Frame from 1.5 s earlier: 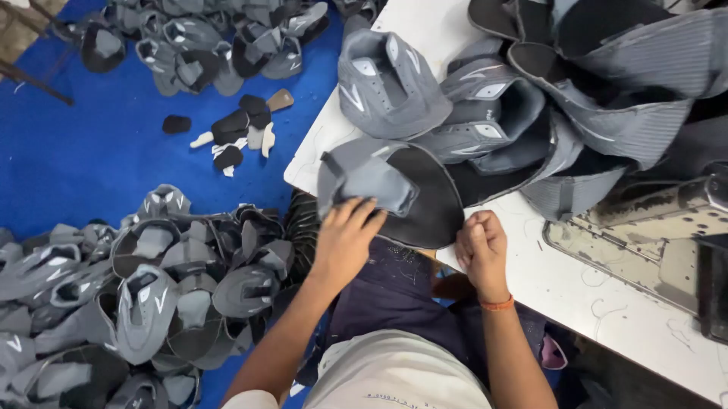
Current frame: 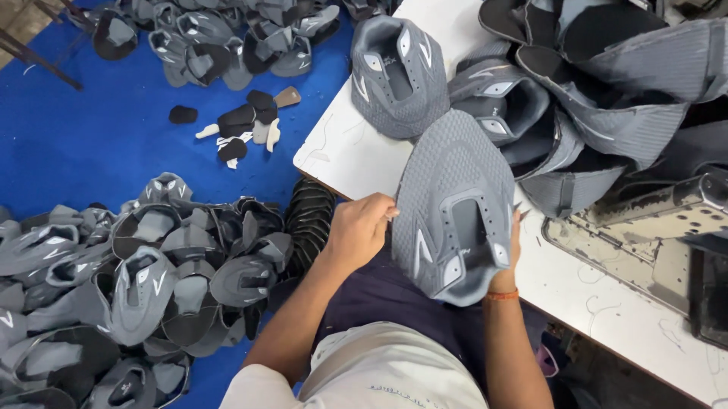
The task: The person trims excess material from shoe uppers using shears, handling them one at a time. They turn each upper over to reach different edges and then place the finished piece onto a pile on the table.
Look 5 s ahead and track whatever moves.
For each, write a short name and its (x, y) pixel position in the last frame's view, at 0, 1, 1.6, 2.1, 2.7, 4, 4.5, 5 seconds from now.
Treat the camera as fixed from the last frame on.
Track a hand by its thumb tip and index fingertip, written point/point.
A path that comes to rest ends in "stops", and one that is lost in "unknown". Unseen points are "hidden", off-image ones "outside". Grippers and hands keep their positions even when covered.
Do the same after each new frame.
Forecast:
grey shoe upper: (455, 207) (431, 175) (433, 171) (428, 171) (408, 154) (346, 115) hidden hidden
grey shoe upper: (398, 77) (398, 77) (398, 77) (398, 77) (398, 77) (398, 77) (401, 66) (386, 180)
grey shoe upper: (497, 100) (497, 100) (497, 100) (497, 100) (497, 100) (497, 100) (497, 100) (463, 143)
red-handled thread snips: (519, 211) (489, 206) (421, 222) (421, 222) (482, 227) (512, 244) (517, 245) (485, 240)
left hand: (386, 208)/(388, 203) (365, 190)/(368, 205) (396, 188)/(402, 196) (399, 207)/(405, 213) (309, 153)/(321, 161) (280, 43)/(289, 51) (424, 140)/(417, 81) (384, 244)/(416, 216)
right hand: (519, 214)/(490, 199) (485, 207)/(463, 199) (416, 233)/(440, 218) (418, 223)/(426, 222) (457, 230)/(477, 218) (497, 241)/(488, 238) (501, 245)/(491, 240) (485, 241)/(464, 237)

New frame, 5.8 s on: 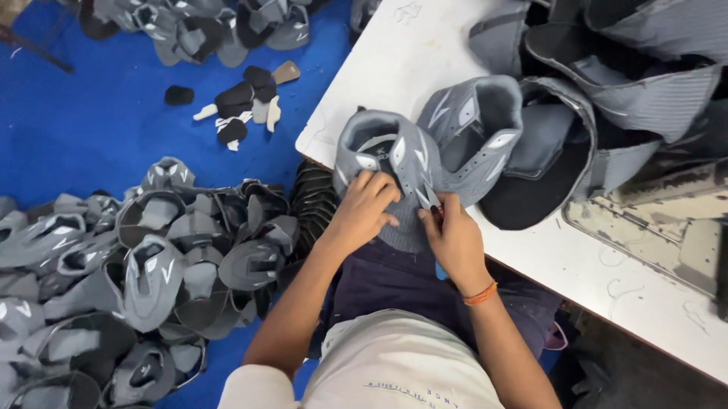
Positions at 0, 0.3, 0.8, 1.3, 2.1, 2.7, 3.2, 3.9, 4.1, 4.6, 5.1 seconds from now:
grey shoe upper: (389, 170) (388, 171) (383, 171) (390, 167) (385, 153) (395, 142) (380, 148) (372, 151) (374, 161) (383, 165) (374, 156)
red-handled thread snips: (430, 207) (419, 209) (411, 213) (402, 211) (431, 206) (414, 198) (413, 194) (408, 189) (417, 189) (422, 188) (448, 177)
left hand: (396, 222)/(394, 202) (381, 205)/(383, 197) (371, 207)/(373, 206) (375, 206)/(376, 204) (433, 180)/(426, 166) (419, 171)/(408, 169) (418, 173)/(410, 173) (386, 166)/(384, 166) (382, 201)/(373, 186) (321, 159)/(319, 161) (366, 187)/(359, 161)
right hand: (421, 212)/(439, 198) (412, 221)/(429, 204) (408, 225)/(419, 210) (396, 222)/(415, 205) (425, 221)/(441, 208) (407, 209)/(422, 196) (406, 203)/(429, 196) (402, 200)/(421, 193) (409, 196)/(428, 192) (407, 197)/(429, 194) (443, 180)/(450, 178)

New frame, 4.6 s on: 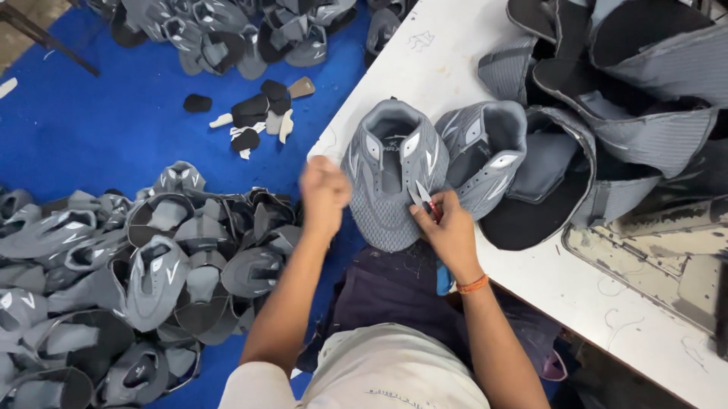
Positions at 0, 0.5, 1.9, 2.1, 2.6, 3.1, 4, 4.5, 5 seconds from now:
grey shoe upper: (394, 174) (392, 159) (457, 205) stops
red-handled thread snips: (428, 200) (453, 192) (453, 238) (445, 239) (440, 233) (439, 231) (440, 225) (446, 237) (429, 221)
left hand: (332, 166)/(330, 168) (374, 195)/(369, 170) (425, 230)/(425, 224) (427, 234)/(426, 228) (428, 224)/(425, 223) (425, 226)/(422, 224) (416, 224)/(413, 222) (412, 204)/(411, 198) (415, 214)/(407, 204)
right hand: (413, 208)/(433, 207) (448, 194)/(455, 193) (447, 253)/(463, 241) (439, 251)/(458, 243) (438, 243)/(457, 245) (441, 240)/(454, 238) (441, 233)/(451, 231) (438, 252)/(449, 236) (425, 234)/(444, 225)

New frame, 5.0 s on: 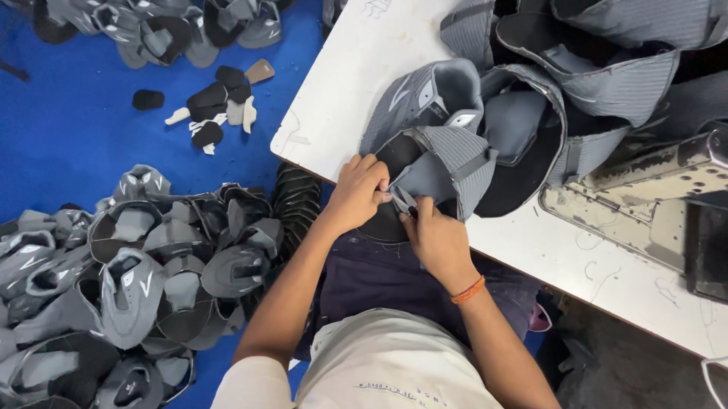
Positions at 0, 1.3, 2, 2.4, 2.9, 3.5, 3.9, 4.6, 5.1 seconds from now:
grey shoe upper: (428, 180) (428, 206) (428, 203) (427, 203) (425, 205) (428, 203) (427, 204) (433, 191) (430, 199)
red-handled thread snips: (405, 202) (414, 219) (415, 219) (414, 218) (413, 219) (416, 219) (416, 220) (416, 210) (480, 198)
black smartphone: (708, 250) (707, 250) (715, 310) outside outside outside outside outside outside
left hand: (389, 197)/(380, 187) (411, 199)/(412, 207) (412, 200)/(412, 208) (412, 201)/(411, 207) (413, 203)/(409, 208) (414, 204)/(410, 211) (414, 202)/(411, 210) (411, 193)/(414, 201) (424, 269)/(421, 206)
right hand: (402, 216)/(420, 204) (690, 261)/outside outside/(724, 313) outside outside (723, 289)/(710, 299) (714, 293)/outside (428, 238)/(450, 214) (461, 202)/(464, 199)

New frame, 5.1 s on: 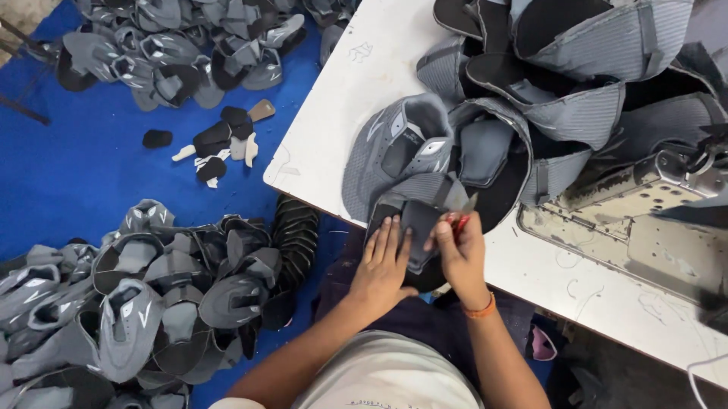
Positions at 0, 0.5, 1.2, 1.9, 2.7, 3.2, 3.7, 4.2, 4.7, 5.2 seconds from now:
grey shoe upper: (416, 223) (422, 212) (420, 219) (417, 218) (412, 209) (413, 209) (415, 205) (441, 158) (416, 178) (424, 174)
red-handled thread snips: (462, 219) (455, 223) (457, 220) (455, 220) (386, 217) (366, 211) (387, 204) (430, 208) (473, 213) (474, 211)
left hand: (415, 291)/(408, 230) (410, 247)/(404, 227) (397, 260)/(391, 238) (378, 220)/(378, 197) (350, 196)/(346, 199) (355, 205)/(352, 205) (379, 242)/(358, 212) (397, 219)/(415, 205) (391, 226)/(398, 215) (420, 175)/(401, 160)
right hand: (444, 224)/(447, 221) (445, 227)/(449, 232) (442, 224)/(446, 228) (441, 223)/(444, 227) (386, 228)/(398, 214) (366, 220)/(383, 216) (383, 213)/(395, 206) (488, 233)/(492, 223) (460, 210)/(477, 202) (461, 209)/(476, 203)

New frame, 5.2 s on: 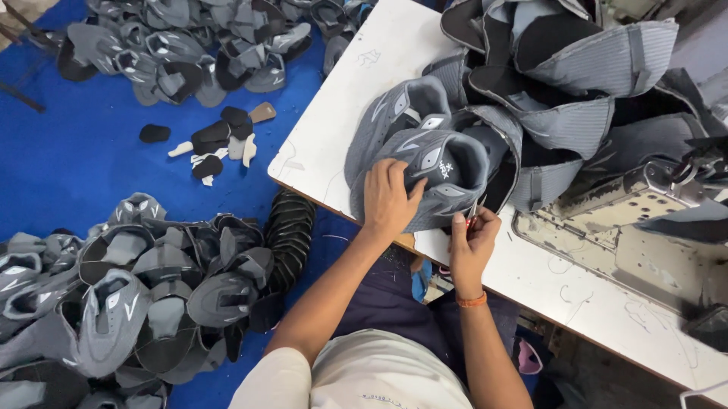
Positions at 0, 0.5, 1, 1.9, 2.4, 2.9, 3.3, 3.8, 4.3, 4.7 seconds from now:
grey shoe upper: (425, 180) (425, 183) (425, 182) (423, 184) (424, 182) (426, 181) (424, 181) (403, 194) (403, 195) (421, 193)
red-handled thread snips: (471, 218) (447, 231) (419, 194) (457, 203) (447, 207) (446, 205) (481, 221) (492, 217) (462, 223) (479, 222)
left hand: (421, 180)/(405, 164) (402, 182)/(406, 181) (402, 182)/(401, 182) (423, 190)/(403, 157) (395, 184)/(400, 179) (419, 186)/(404, 170) (388, 164)/(387, 151) (387, 172)/(390, 156) (400, 213)/(407, 195) (390, 198)/(396, 183)
right hand: (459, 215)/(473, 210) (441, 233)/(455, 218) (418, 208)/(432, 200) (444, 207)/(452, 200) (437, 211)/(448, 201) (433, 210)/(447, 200) (457, 218)/(481, 207) (481, 209)/(476, 204) (443, 218)/(454, 208) (455, 213)/(462, 223)

